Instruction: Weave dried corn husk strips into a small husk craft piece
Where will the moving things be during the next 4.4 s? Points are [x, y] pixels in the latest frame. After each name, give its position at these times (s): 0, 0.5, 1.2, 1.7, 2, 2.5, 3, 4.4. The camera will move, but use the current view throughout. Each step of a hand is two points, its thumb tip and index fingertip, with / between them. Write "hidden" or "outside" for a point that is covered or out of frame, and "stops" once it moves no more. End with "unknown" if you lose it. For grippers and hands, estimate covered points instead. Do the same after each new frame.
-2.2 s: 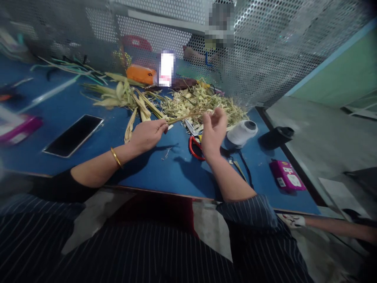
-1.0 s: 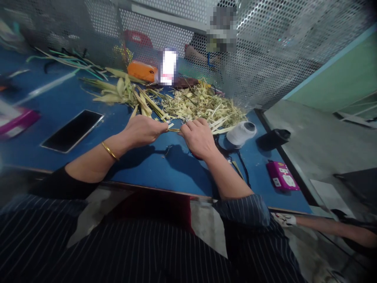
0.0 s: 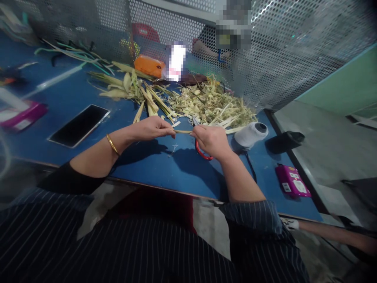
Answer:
bundle of dried corn husk strips: [180, 132] [179, 129] [176, 125] [180, 134] [183, 134] [182, 122] [187, 129] [182, 118]
left hand: [174, 132]/[173, 138] [171, 129]/[167, 132] [168, 122]/[167, 126] [189, 136]/[180, 137] [182, 133]/[178, 139] [182, 123]/[179, 134] [184, 132]/[187, 135] [183, 122]/[182, 130]
right hand: [191, 133]/[196, 137] [196, 131]/[202, 136] [197, 130]/[202, 135] [183, 136]/[184, 138] [187, 135]/[189, 139] [190, 128]/[188, 124] [193, 125]/[194, 126] [238, 135]/[234, 135]

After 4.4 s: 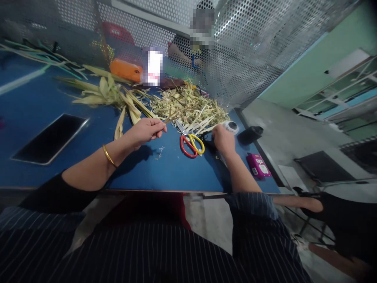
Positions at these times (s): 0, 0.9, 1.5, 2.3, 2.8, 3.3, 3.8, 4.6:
bundle of dried corn husk strips: [165, 123] [150, 147] [146, 142] [143, 141] [141, 141] stops
red and yellow scissors: [190, 141] [190, 141] [190, 141] [190, 141] [195, 149] [204, 163] [196, 147] [196, 160]
white thread spool: [230, 128] [209, 130] [208, 126] [222, 133] [233, 138] stops
left hand: [167, 126]/[166, 133] [167, 135]/[166, 138] [162, 127]/[160, 130] [161, 124]/[158, 127] [159, 121]/[155, 123] stops
right hand: [216, 133]/[212, 133] [155, 154]/[154, 156] [205, 127]/[216, 118] [220, 132]/[224, 125] [195, 155]/[195, 140] [208, 166]/[197, 159] [192, 139]/[188, 145] [196, 155]/[189, 159]

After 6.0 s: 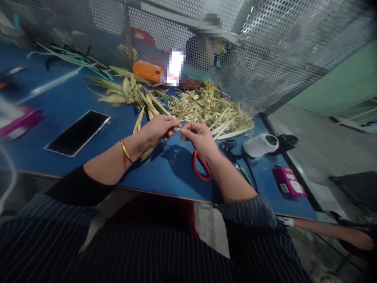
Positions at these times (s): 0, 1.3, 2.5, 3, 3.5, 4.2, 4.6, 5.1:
bundle of dried corn husk strips: [154, 146] [182, 136] [181, 119] [178, 122] [187, 131] [184, 140] [180, 121] [185, 140]
left hand: [180, 123]/[180, 129] [180, 138]/[175, 142] [182, 122]/[179, 128] [174, 124]/[171, 127] [184, 132]/[182, 136] [175, 136]/[175, 140] [179, 122]/[175, 127] [179, 140]/[178, 144]
right hand: [179, 129]/[183, 133] [204, 118]/[206, 124] [186, 126]/[186, 134] [184, 136]/[183, 142] [193, 124]/[196, 131] [191, 127]/[195, 135] [184, 130]/[187, 137] [190, 130]/[194, 137]

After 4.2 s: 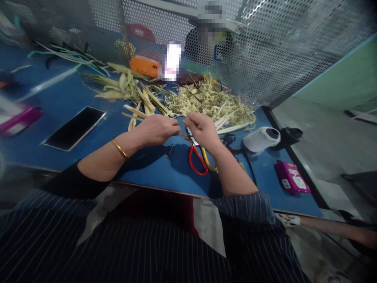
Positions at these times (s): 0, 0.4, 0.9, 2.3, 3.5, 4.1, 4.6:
bundle of dried corn husk strips: [178, 134] [174, 114] [179, 134] [171, 119] [151, 151] [162, 145] [163, 145]
left hand: [169, 130]/[170, 134] [172, 115]/[169, 121] [173, 133]/[172, 138] [169, 122]/[166, 129] [179, 127]/[173, 130] [175, 121]/[176, 123] [177, 124]/[179, 123]
right hand: [185, 120]/[189, 129] [178, 123]/[181, 130] [183, 123]/[189, 130] [178, 127]/[178, 134] [181, 119]/[185, 131] [178, 126]/[180, 126] [178, 128]/[178, 128]

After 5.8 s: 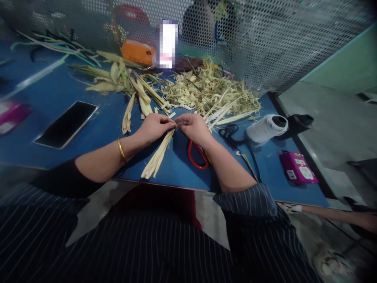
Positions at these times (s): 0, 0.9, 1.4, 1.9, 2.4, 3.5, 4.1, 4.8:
bundle of dried corn husk strips: [163, 148] [161, 155] [156, 154] [155, 158] [159, 158] [163, 153] [164, 150] [156, 150]
left hand: [177, 125]/[176, 129] [176, 127]/[176, 131] [172, 130]/[174, 133] [179, 138]/[180, 139] [180, 132]/[181, 135] [178, 124]/[177, 125] stops
right hand: [181, 127]/[174, 125] [176, 119]/[177, 117] [174, 116]/[173, 116] [176, 114]/[173, 111] [191, 104]/[189, 102] [178, 117]/[182, 113] [186, 133]/[178, 127] [178, 124]/[175, 109]

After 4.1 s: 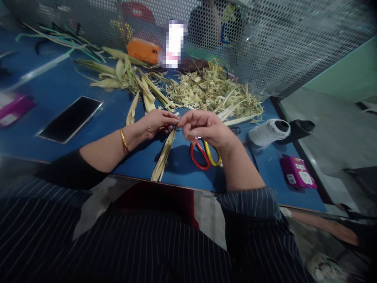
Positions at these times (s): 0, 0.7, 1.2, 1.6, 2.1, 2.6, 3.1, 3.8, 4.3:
bundle of dried corn husk strips: [167, 149] [159, 148] [155, 145] [156, 141] [156, 137] [167, 132] stops
right hand: [192, 133]/[183, 127] [182, 124]/[180, 109] [183, 124]/[182, 120] [182, 124]/[184, 121] [184, 126]/[185, 120] [180, 120]/[180, 117] [181, 126]/[180, 122] [183, 121]/[183, 123] [180, 122]/[181, 125]

